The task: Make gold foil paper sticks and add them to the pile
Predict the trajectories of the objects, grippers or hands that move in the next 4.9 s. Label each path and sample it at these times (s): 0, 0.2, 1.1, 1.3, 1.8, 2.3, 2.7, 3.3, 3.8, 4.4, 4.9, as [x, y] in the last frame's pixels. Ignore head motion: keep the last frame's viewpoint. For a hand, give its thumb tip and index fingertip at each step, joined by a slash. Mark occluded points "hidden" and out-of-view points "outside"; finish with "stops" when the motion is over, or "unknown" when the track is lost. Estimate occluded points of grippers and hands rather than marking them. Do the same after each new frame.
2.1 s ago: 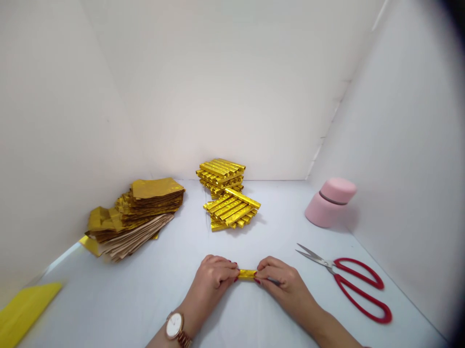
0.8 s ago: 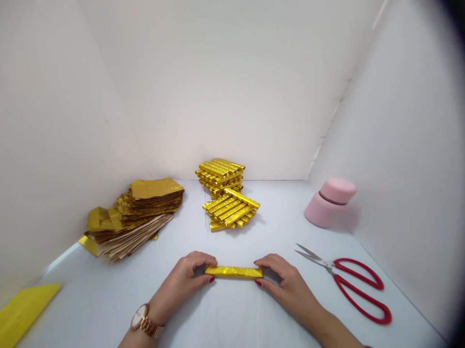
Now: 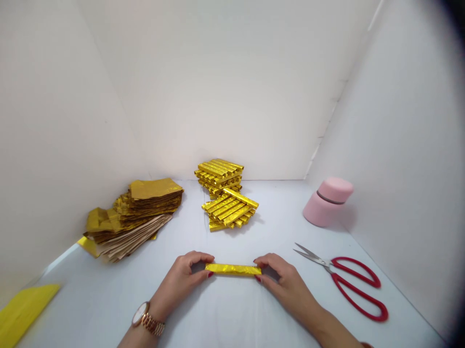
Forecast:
left hand: [211, 270]/[216, 263] [211, 269]/[217, 261] [214, 270]/[218, 270] [215, 272]/[221, 262] [216, 270]/[225, 269] [215, 269]/[223, 269] [216, 272]/[222, 258] [217, 271]/[224, 275] [213, 271]/[212, 277] [228, 278]/[235, 265] [223, 273]/[232, 268]
right hand: [260, 274]/[255, 268] [259, 271]/[253, 268] [258, 271]/[252, 267] [258, 274]/[252, 269] [258, 272]/[250, 270] [258, 271]/[250, 269] [260, 271]/[255, 273] [258, 274]/[255, 278] [258, 274]/[256, 280] [256, 278]/[251, 271] [258, 280]/[252, 275]

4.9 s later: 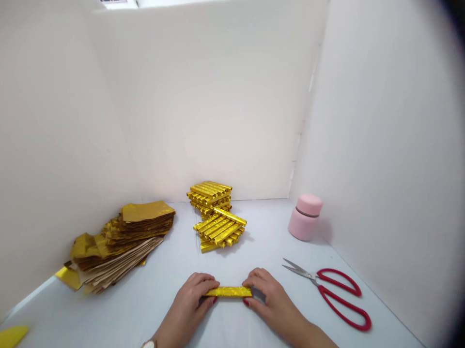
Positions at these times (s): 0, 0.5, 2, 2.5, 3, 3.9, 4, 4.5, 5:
rolled gold foil paper stick: [229, 292] [220, 279] [228, 272] hidden hidden [228, 218] stops
left hand: [214, 294]/[223, 287] [210, 285]/[215, 280] [203, 272]/[202, 259] [203, 274]/[204, 263] [205, 274]/[207, 266] [207, 277]/[209, 270] [207, 277]/[209, 270] [207, 277]/[210, 271] [207, 278]/[211, 274]
right hand: [249, 298]/[243, 293] [250, 281]/[250, 277] [252, 271]/[259, 284] unknown

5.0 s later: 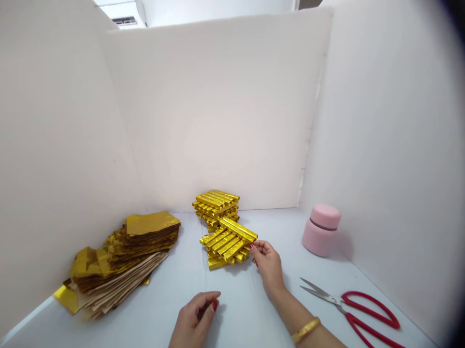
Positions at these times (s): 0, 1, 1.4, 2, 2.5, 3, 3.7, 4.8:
rolled gold foil paper stick: [237, 230] [235, 229] [233, 229] [234, 229] [233, 229] [232, 229] [231, 230] [227, 233]
left hand: [217, 303]/[221, 297] [216, 304]/[223, 300] [216, 305]/[224, 301] [219, 305]/[225, 304] [218, 306]/[225, 305] stops
right hand: [251, 244]/[253, 246] [251, 246]/[249, 243] [249, 251]/[245, 246] [254, 241]/[255, 237] [256, 237]/[256, 232] [252, 238]/[251, 242] [248, 244]/[247, 245] [243, 240]/[243, 247]

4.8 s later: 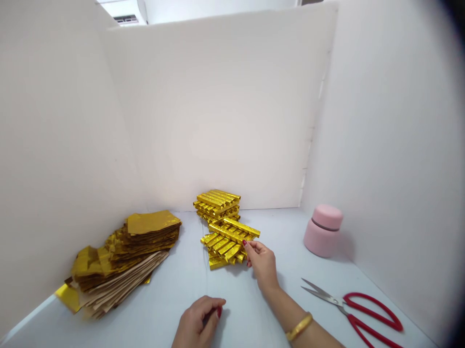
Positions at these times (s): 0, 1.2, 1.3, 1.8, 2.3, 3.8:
rolled gold foil paper stick: [227, 233] [239, 229] [239, 229] [238, 230] [239, 231] [234, 226]
right hand: [244, 241]/[244, 247] [255, 240]/[254, 243] [255, 240]/[255, 243] [261, 240]/[263, 238] [258, 238]/[257, 240] [233, 225]/[236, 218]

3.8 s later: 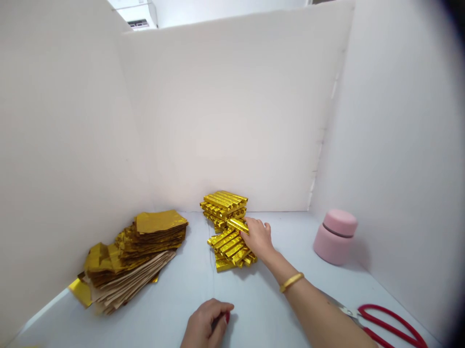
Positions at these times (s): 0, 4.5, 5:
gold foil paper sheet with tan back: [160, 221] hidden [152, 211]

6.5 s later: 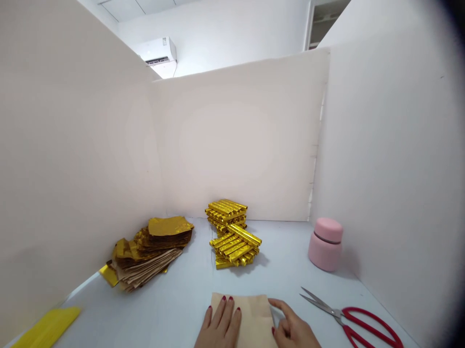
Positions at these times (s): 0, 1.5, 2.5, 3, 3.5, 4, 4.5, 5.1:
gold foil paper sheet with tan back: [243, 324] [239, 334] outside outside outside [241, 340] [241, 343] [242, 344]
left hand: [236, 337]/[241, 311] [237, 337]/[235, 300] outside outside outside outside outside outside
right hand: [276, 320]/[268, 298] [237, 342]/[233, 300] outside/[257, 310] outside outside outside outside outside

